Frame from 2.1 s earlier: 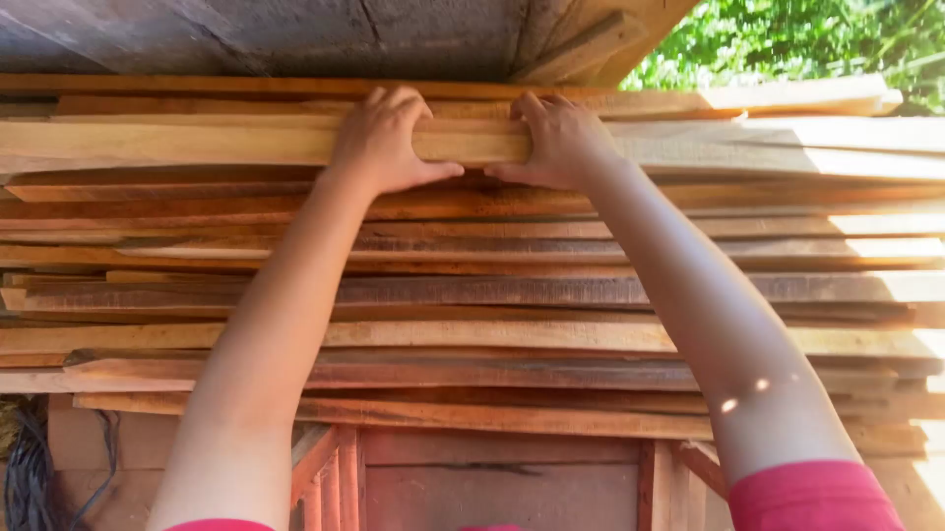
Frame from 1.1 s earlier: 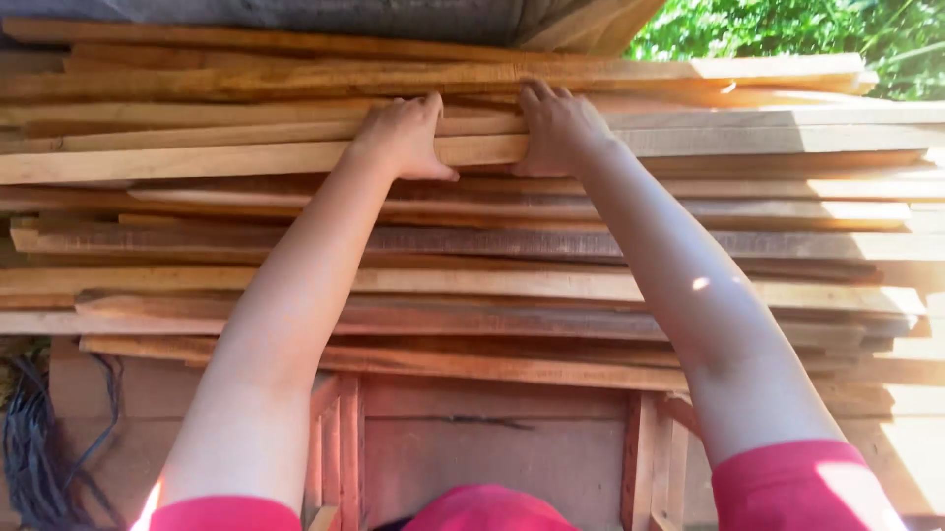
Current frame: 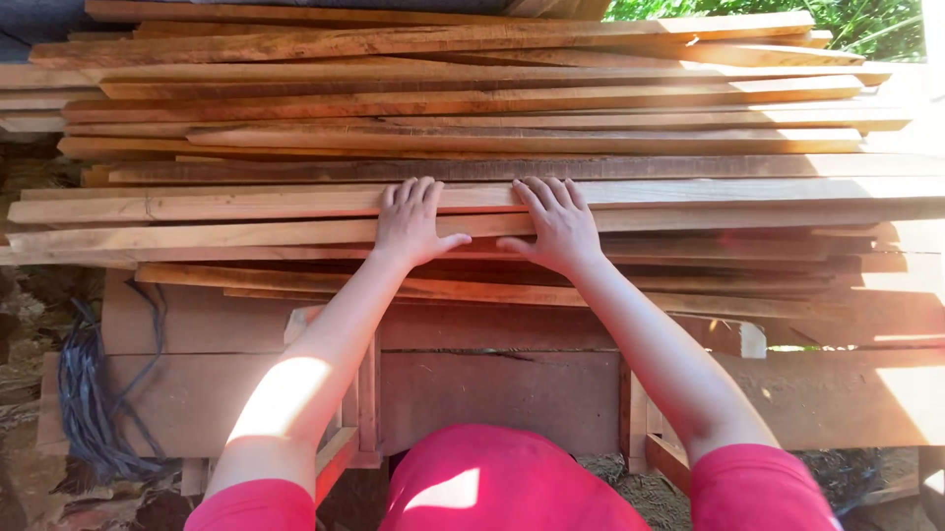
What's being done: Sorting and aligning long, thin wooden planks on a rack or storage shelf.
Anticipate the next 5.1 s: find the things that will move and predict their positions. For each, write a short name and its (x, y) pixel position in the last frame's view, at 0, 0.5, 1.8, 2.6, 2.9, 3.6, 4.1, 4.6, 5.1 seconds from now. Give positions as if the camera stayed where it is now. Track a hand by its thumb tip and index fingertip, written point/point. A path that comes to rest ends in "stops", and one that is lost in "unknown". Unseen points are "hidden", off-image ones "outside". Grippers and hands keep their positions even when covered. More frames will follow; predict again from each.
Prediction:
short pointed wooden plank: (524, 139) (524, 139) (524, 139) (510, 147) (494, 163) (488, 372) (494, 344) (499, 345) (503, 364)
long pale plank with X mark: (484, 221) (481, 238) (477, 289) stops
left hand: (463, 241)/(438, 184) (450, 259)/(431, 213) (418, 198)/(397, 169) (433, 148)/(415, 131) (428, 159)/(412, 148) (410, 406)/(393, 386) (412, 363)/(412, 350) (427, 359)/(422, 339) (439, 381)/(429, 354)
right hand: (501, 248)/(516, 181) (529, 249)/(547, 207) (549, 212)/(571, 173) (552, 150)/(569, 136) (565, 161)/(587, 152) (569, 426)/(576, 387) (541, 372)/(544, 353) (535, 363)/(540, 340) (522, 384)/(534, 359)

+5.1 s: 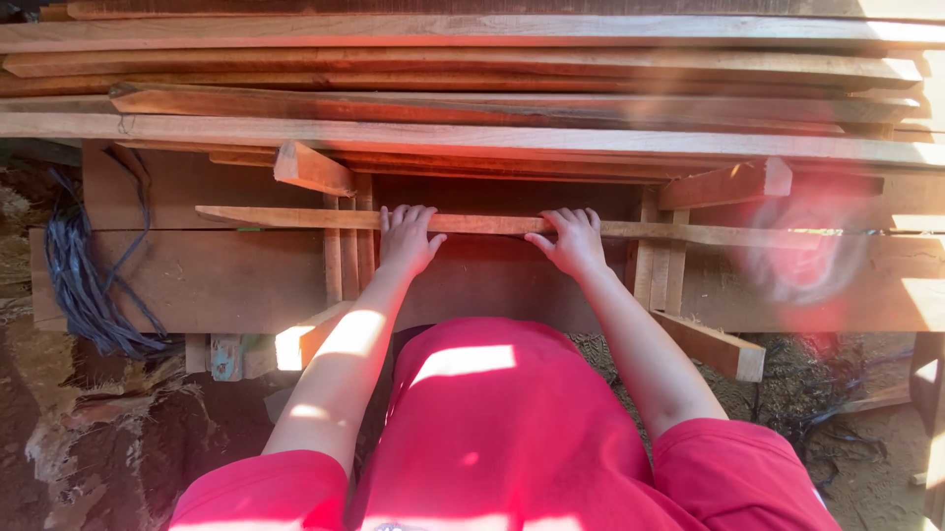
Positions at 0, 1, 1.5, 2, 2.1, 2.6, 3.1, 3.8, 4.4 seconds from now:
short pointed wooden plank: (509, 226) (513, 307) (514, 306) (517, 310) stops
long pale plank with X mark: (472, 142) (472, 142) (472, 142) (472, 142) (472, 142) (472, 142) (472, 142) (482, 154) (499, 140)
left hand: (442, 238)/(432, 211) (447, 308)/(438, 290) (445, 311)/(436, 294) (448, 320)/(444, 294) (454, 319)/(443, 297) (455, 311)/(437, 297) (455, 314)/(445, 299) (425, 182)/(412, 144) (411, 156)/(407, 129)
right hand: (529, 238)/(543, 213) (542, 310)/(547, 296) (543, 316)/(556, 298) (533, 324)/(540, 298) (532, 323)/(539, 301) (535, 317)/(556, 310) (533, 320)/(552, 309) (569, 180)/(592, 149) (594, 162)/(608, 134)

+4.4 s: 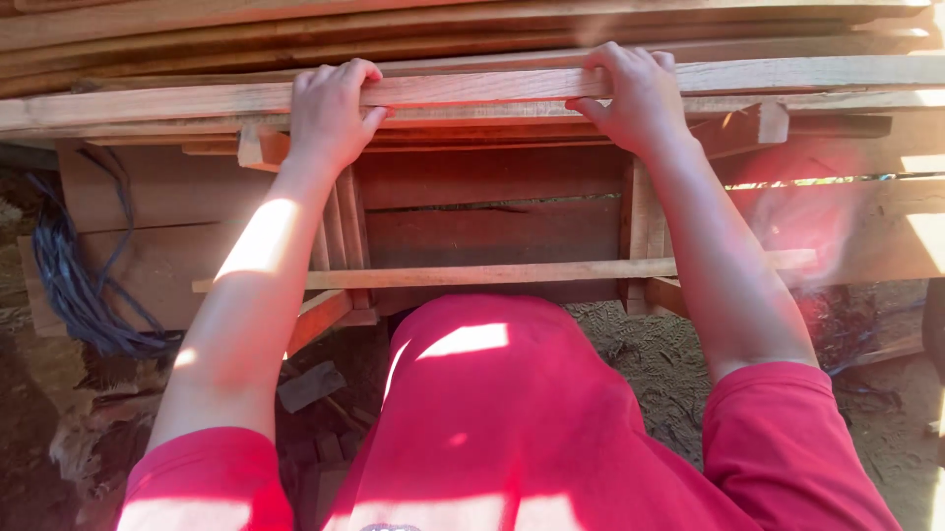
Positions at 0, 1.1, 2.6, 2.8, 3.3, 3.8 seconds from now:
long pale plank with X mark: (480, 89) (495, 174) (492, 243) (492, 241) (498, 242) (495, 254)
left hand: (382, 108)/(374, 77) (400, 196)/(397, 172) (456, 268)/(443, 231) (460, 277)/(434, 214) (457, 276)/(434, 231) (451, 267)/(441, 247)
right hand: (577, 103)/(591, 69) (574, 189)/(574, 164) (512, 250)/(519, 236) (516, 249)/(524, 233) (509, 246)/(515, 234) (500, 264)/(521, 255)

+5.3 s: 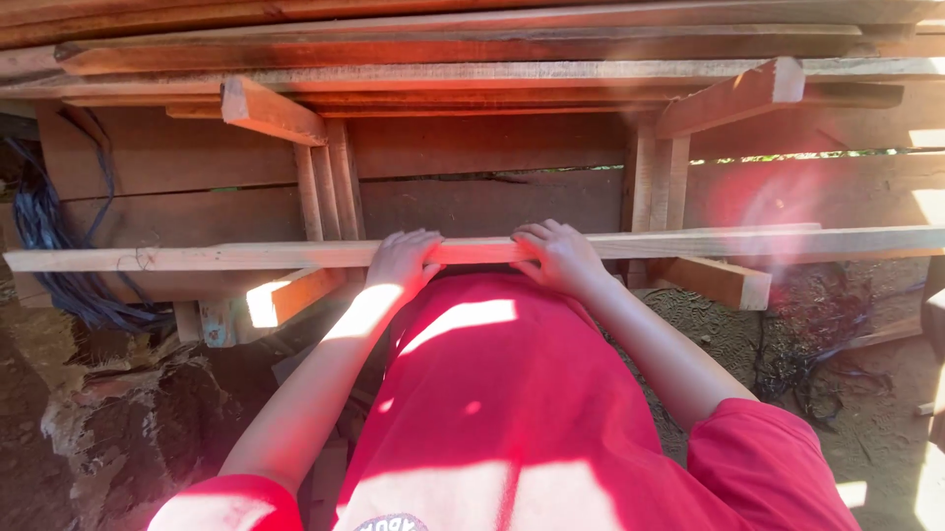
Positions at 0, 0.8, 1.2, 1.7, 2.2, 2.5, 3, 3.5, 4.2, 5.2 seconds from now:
left hand: (436, 268)/(440, 242) (446, 264)/(445, 237) (471, 249)/(445, 246) (456, 263)/(443, 247) (440, 265)/(439, 243) (447, 271)/(438, 243) (444, 228)/(430, 217) (404, 96)/(369, 30) (396, 89)/(374, 57) (369, 5)/outside
right hand: (519, 267)/(516, 240) (522, 263)/(520, 236) (521, 255)/(525, 235) (513, 263)/(509, 231) (518, 267)/(522, 245) (501, 268)/(516, 244) (518, 199)/(525, 179) (541, 95)/(579, 36) (540, 83)/(576, 42) (575, 0)/outside

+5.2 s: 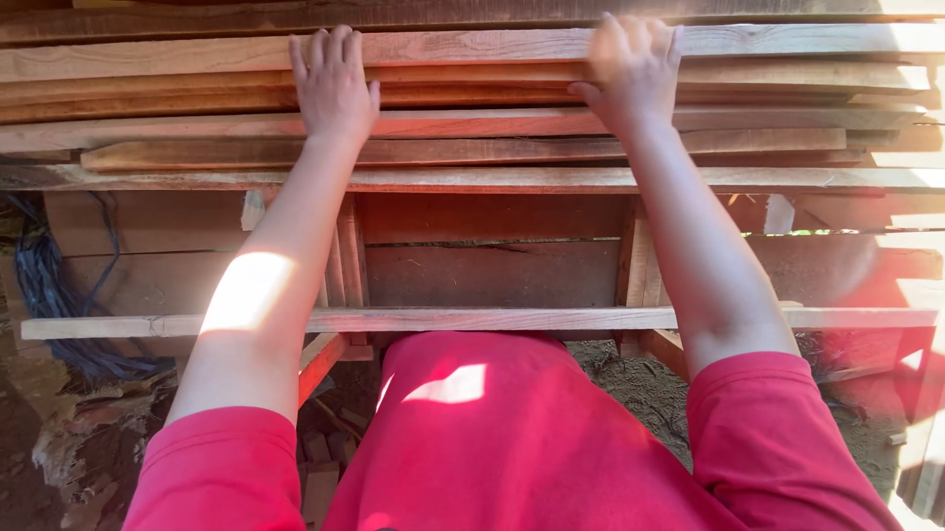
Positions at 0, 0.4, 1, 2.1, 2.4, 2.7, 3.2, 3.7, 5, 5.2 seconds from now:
long pale wooden plank: (472, 47) (471, 114) (476, 102) stops
long dark brown plank: (472, 12) (472, 12) (480, 2) (486, 150) (496, 259) (489, 214) (488, 222) (487, 228) (497, 248) (496, 263)
left hand: (371, 81)/(350, 32) (348, 125)/(345, 113) (362, 39)/outside (425, 186)/(395, 100) (436, 272)/(429, 252) (436, 231)/(437, 200) (469, 242)/(444, 202) (486, 288)/(464, 225) (469, 289)/(464, 235) (483, 289)/(463, 249)
right hand: (579, 80)/(605, 17) (580, 118)/(590, 90) (583, 41)/(603, 4) (583, 174)/(599, 125) (568, 273)/(573, 248) (532, 232)/(534, 200) (509, 237)/(511, 207) (503, 233)/(505, 219) (505, 265)/(515, 235) (504, 263)/(518, 250)

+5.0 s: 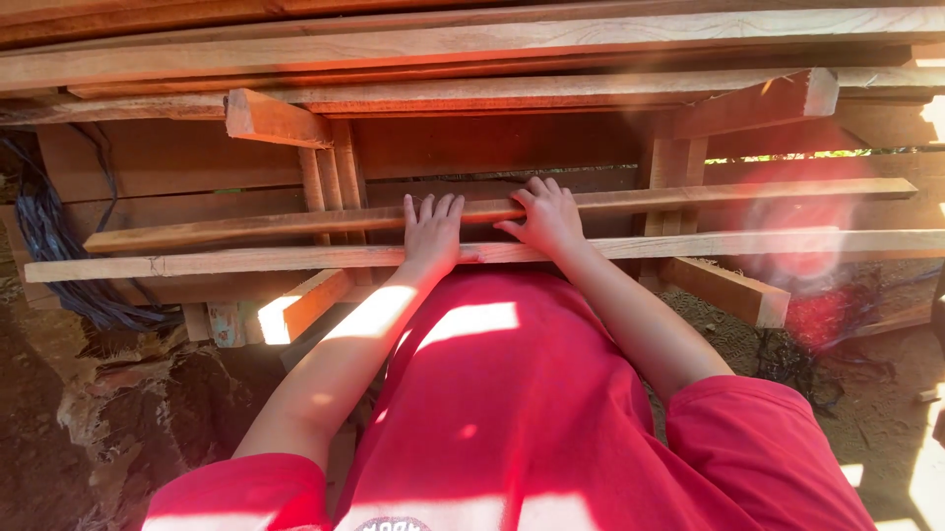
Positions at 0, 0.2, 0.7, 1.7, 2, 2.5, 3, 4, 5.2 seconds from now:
long dark brown plank: (495, 211) (493, 227) (489, 228) (490, 220) (491, 218) (493, 185) (504, 185) stops
orange-brown wooden plank: hidden hidden hidden hidden hidden hidden hidden outside (469, 141)
left hand: (466, 254)/(460, 198) (479, 254)/(460, 214) (479, 254)/(456, 226) (481, 246)/(457, 200) (480, 241)/(458, 206) (487, 239)/(461, 169) (483, 217)/(464, 172) outside (380, 153)/(373, 131)
right hand: (502, 229)/(513, 198) (501, 226)/(517, 215) (497, 235)/(517, 227) (496, 220)/(506, 191) (493, 221)/(513, 217) (498, 189)/(522, 175) (506, 164)/(516, 153) outside (566, 152)/(581, 124)

